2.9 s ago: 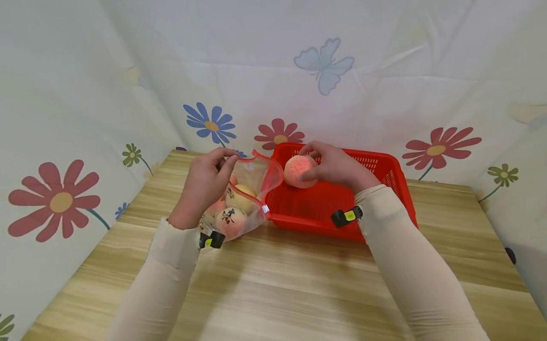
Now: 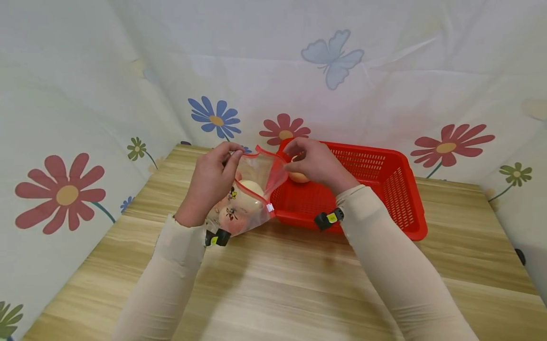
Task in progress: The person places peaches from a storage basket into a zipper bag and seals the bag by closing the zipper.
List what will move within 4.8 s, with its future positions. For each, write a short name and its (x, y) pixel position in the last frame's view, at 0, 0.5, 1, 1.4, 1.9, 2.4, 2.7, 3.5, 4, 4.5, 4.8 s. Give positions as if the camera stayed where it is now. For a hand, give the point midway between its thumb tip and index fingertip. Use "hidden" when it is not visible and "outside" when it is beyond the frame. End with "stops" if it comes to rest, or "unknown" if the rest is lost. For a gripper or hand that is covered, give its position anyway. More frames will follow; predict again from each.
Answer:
right hand: (279, 162) (286, 154) (290, 150) (292, 149) (292, 152) (291, 158) (290, 162) (292, 168) (292, 165) stops

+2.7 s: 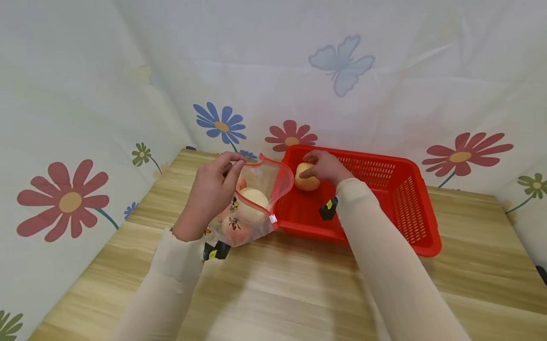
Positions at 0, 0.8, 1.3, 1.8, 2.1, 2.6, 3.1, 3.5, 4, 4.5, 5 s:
yellow peach: (307, 176) (308, 178) (308, 176) (308, 175) (308, 172) (311, 167) (305, 164) (295, 167) (276, 180) (267, 185) (273, 184)
right hand: (296, 168) (298, 175) (298, 172) (299, 171) (300, 169) (303, 164) (298, 161) (290, 165) (270, 176) (260, 184) (267, 178)

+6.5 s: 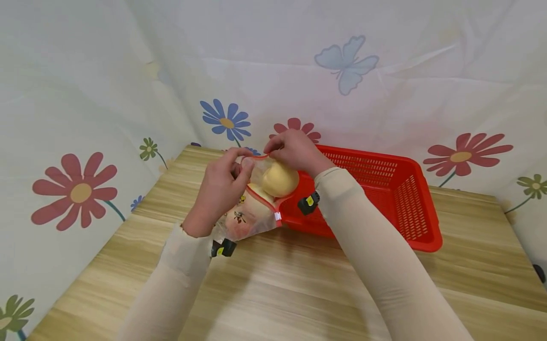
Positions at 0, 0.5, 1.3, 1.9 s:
clear zipper bag with red zip: (254, 200) (255, 197) (244, 189) (239, 189)
yellow peach: (279, 178) (279, 178) (273, 178) (254, 179)
left hand: (250, 161) (266, 194) (264, 216) (211, 200)
right hand: (262, 155) (263, 152) (262, 146) (265, 137)

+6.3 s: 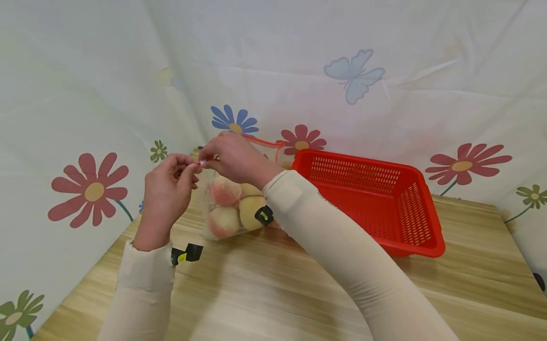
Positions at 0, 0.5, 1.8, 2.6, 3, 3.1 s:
left hand: (193, 165) (190, 167) (187, 171) (183, 174) stops
right hand: (198, 165) (201, 165) (212, 167) (219, 168) stops

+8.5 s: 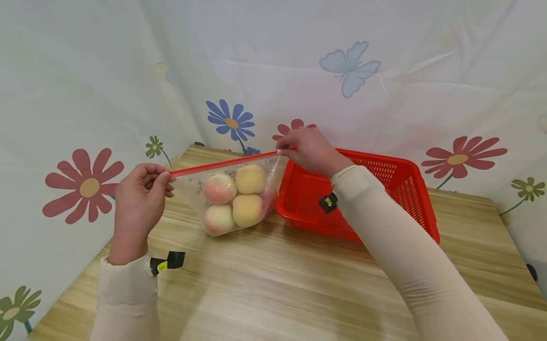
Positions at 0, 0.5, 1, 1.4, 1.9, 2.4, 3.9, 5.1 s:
clear zipper bag with red zip: (233, 193) (233, 193) (233, 193) (234, 193) (238, 197) (240, 200) (249, 206) (242, 197)
left hand: (167, 172) (166, 172) (165, 173) (166, 177) (182, 191) (194, 198) (224, 179) (239, 151)
right hand: (272, 153) (276, 152) (279, 151) (275, 146) (266, 139) (264, 139) (233, 199) (245, 200)

